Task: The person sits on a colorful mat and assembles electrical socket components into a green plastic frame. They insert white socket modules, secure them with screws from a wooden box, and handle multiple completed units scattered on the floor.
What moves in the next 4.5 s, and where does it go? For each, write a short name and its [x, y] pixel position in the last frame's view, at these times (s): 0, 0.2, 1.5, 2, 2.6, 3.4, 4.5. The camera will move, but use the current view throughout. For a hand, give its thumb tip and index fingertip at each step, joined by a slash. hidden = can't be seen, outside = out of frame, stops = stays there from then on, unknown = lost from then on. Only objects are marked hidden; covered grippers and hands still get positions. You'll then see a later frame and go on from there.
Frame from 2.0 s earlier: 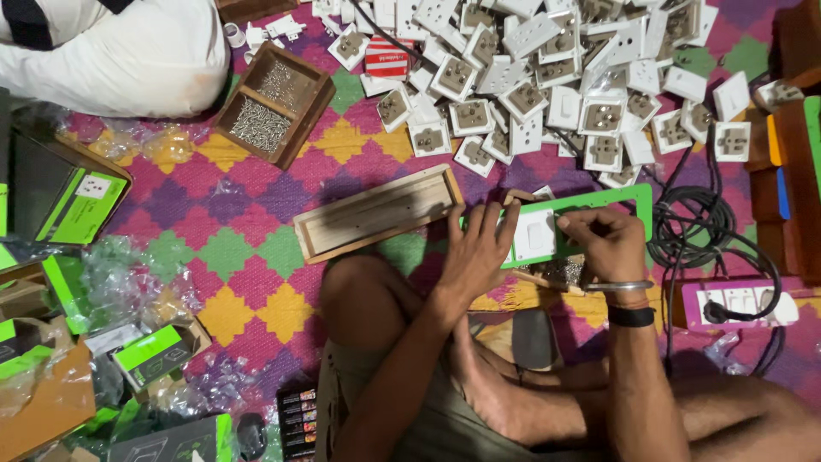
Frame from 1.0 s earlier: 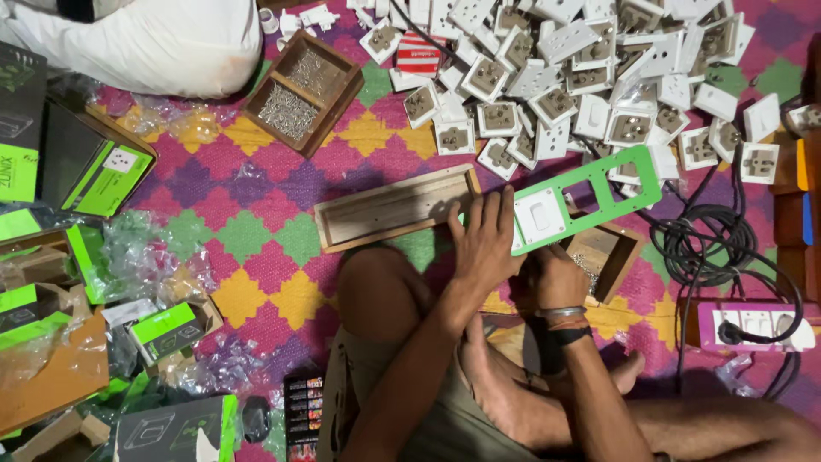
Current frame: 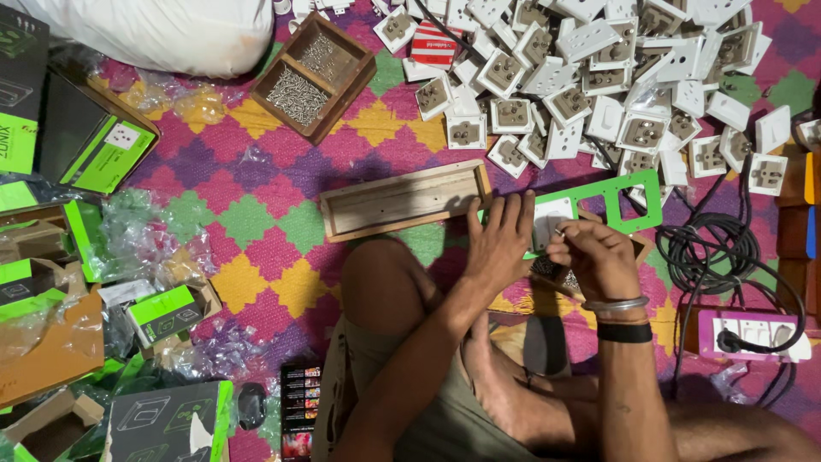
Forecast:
left hand: [527, 256]/[528, 193] [531, 255]/[529, 191] [533, 260]/[532, 186] [532, 258]/[532, 187] [527, 256]/[539, 192] [529, 256]/[535, 187] [524, 229]/[496, 166]
right hand: [576, 231]/[565, 227] [567, 221]/[559, 216] [552, 214]/[549, 193] [553, 210]/[552, 197] [567, 214]/[559, 203] [557, 216]/[555, 211] [545, 251]/[551, 242]

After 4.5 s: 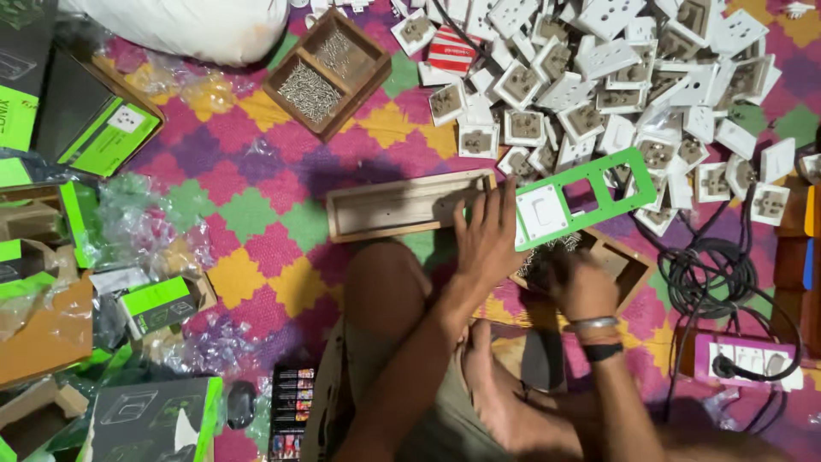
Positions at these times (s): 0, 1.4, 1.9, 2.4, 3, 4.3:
left hand: [529, 237]/[507, 173] [532, 259]/[538, 192] [530, 250]/[519, 186] [554, 303]/[595, 246] [549, 290]/[567, 257] [568, 298]/[605, 279]
right hand: [548, 260]/[555, 251] [586, 209]/[594, 208] [577, 248]/[581, 247] [622, 250]/[604, 258] [631, 265]/[626, 263] [611, 267]/[601, 271]

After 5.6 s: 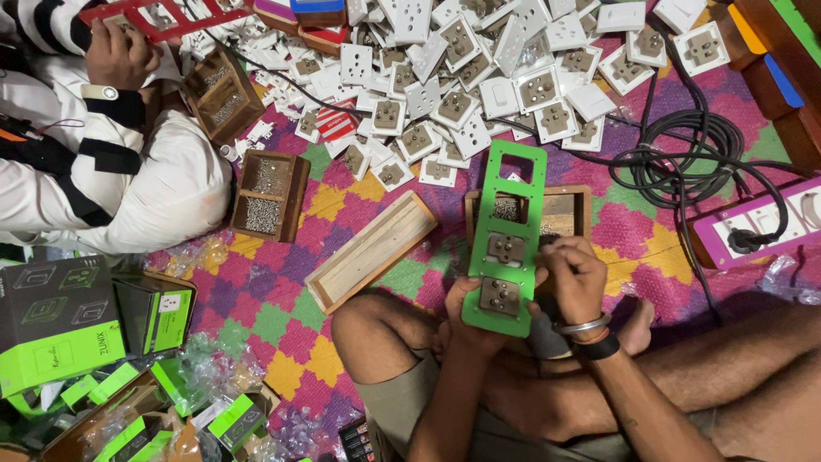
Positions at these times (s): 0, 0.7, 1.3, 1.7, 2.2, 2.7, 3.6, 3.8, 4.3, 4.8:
left hand: [474, 278]/[513, 245] [480, 277]/[514, 247] [496, 285]/[525, 256] [518, 296]/[543, 267] [522, 306]/[527, 247] [525, 307]/[527, 246] [518, 305]/[543, 255] [502, 299]/[549, 265] [485, 282]/[526, 261] [463, 269]/[499, 253]
right hand: [548, 247]/[539, 247] [548, 241]/[551, 234] [550, 244]/[550, 241] [553, 236]/[550, 232] [547, 241]/[541, 239] [540, 246]/[545, 241] [595, 219]/[609, 212] [608, 207]/[596, 211] [613, 197]/[600, 202] [546, 263]/[552, 256]

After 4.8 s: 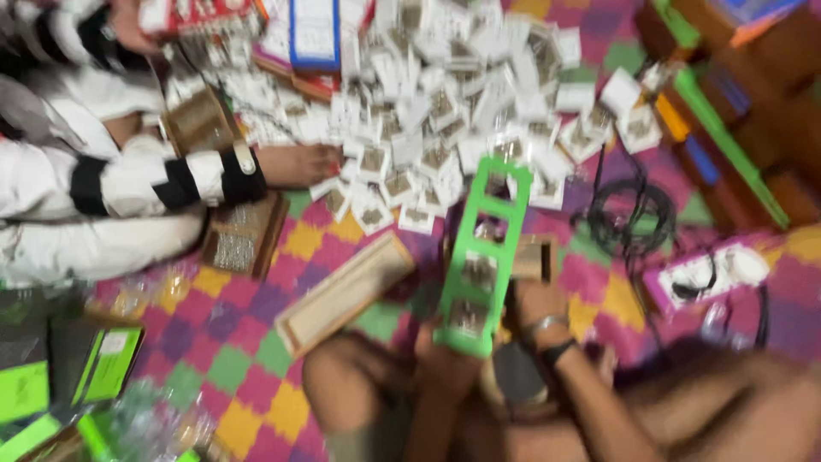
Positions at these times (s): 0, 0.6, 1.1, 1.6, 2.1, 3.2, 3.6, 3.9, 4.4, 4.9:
left hand: [436, 314]/[471, 299] [441, 316]/[476, 298] [454, 322]/[470, 296] [455, 322]/[474, 292] [456, 321]/[479, 291] [443, 318]/[468, 301] [444, 318]/[471, 303] [449, 313]/[475, 300] [480, 324]/[490, 295] [491, 336]/[501, 300]
right hand: [511, 310]/[517, 303] [526, 288]/[525, 289] [517, 297]/[513, 294] [515, 302]/[510, 301] [516, 303]/[511, 302] [534, 305]/[519, 298] [520, 308]/[522, 300] [520, 302]/[517, 295] [543, 293]/[538, 287] [520, 305]/[518, 294]

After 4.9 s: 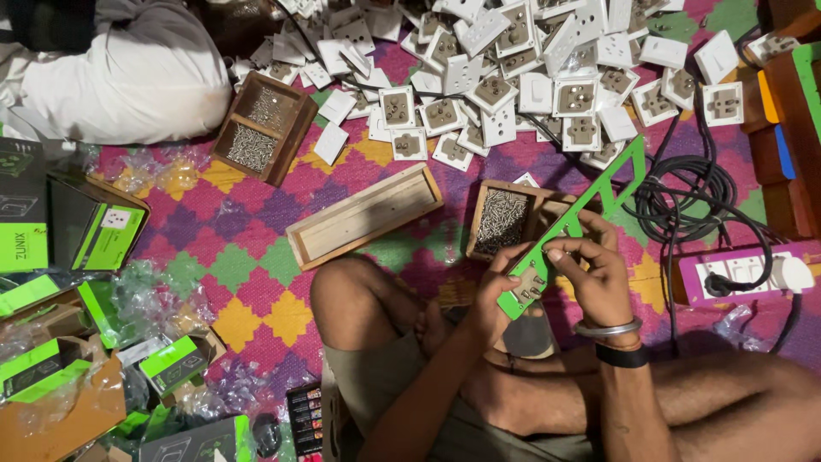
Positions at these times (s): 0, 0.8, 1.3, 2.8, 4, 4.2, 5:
left hand: [514, 280]/[529, 247] [520, 282]/[534, 250] [517, 281]/[530, 249] [546, 324]/[567, 276] [414, 214]/[362, 163] [411, 214]/[353, 170] [415, 215]/[361, 168]
right hand: [551, 255]/[551, 244] [555, 261]/[555, 250] [556, 254]/[555, 247] [631, 240]/[619, 247] [410, 355]/[414, 328] [473, 226]/[485, 218] [561, 145]/[566, 132]

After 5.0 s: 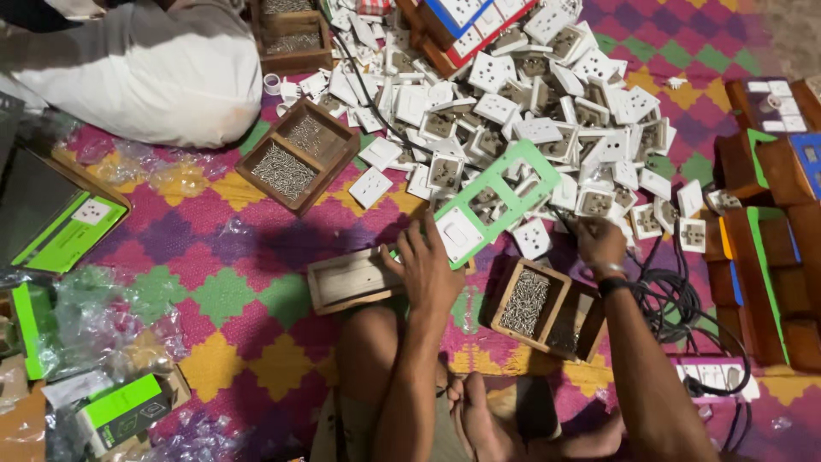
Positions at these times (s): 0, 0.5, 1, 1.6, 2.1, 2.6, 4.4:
white square switch module: hidden hidden [630, 234] [560, 294] [567, 299] [567, 303] hidden
left hand: [462, 266]/[424, 212] [466, 270]/[435, 217] [470, 277]/[457, 215] [491, 318]/[505, 255] [512, 328]/[538, 263] [557, 339]/[561, 263] [536, 299]/[506, 259]
right hand: [576, 222]/[580, 212] [553, 198]/[584, 179] [624, 258]/[629, 254] [563, 278]/[553, 252] [638, 310]/[618, 309] [643, 311]/[614, 307] [529, 294]/[533, 292]

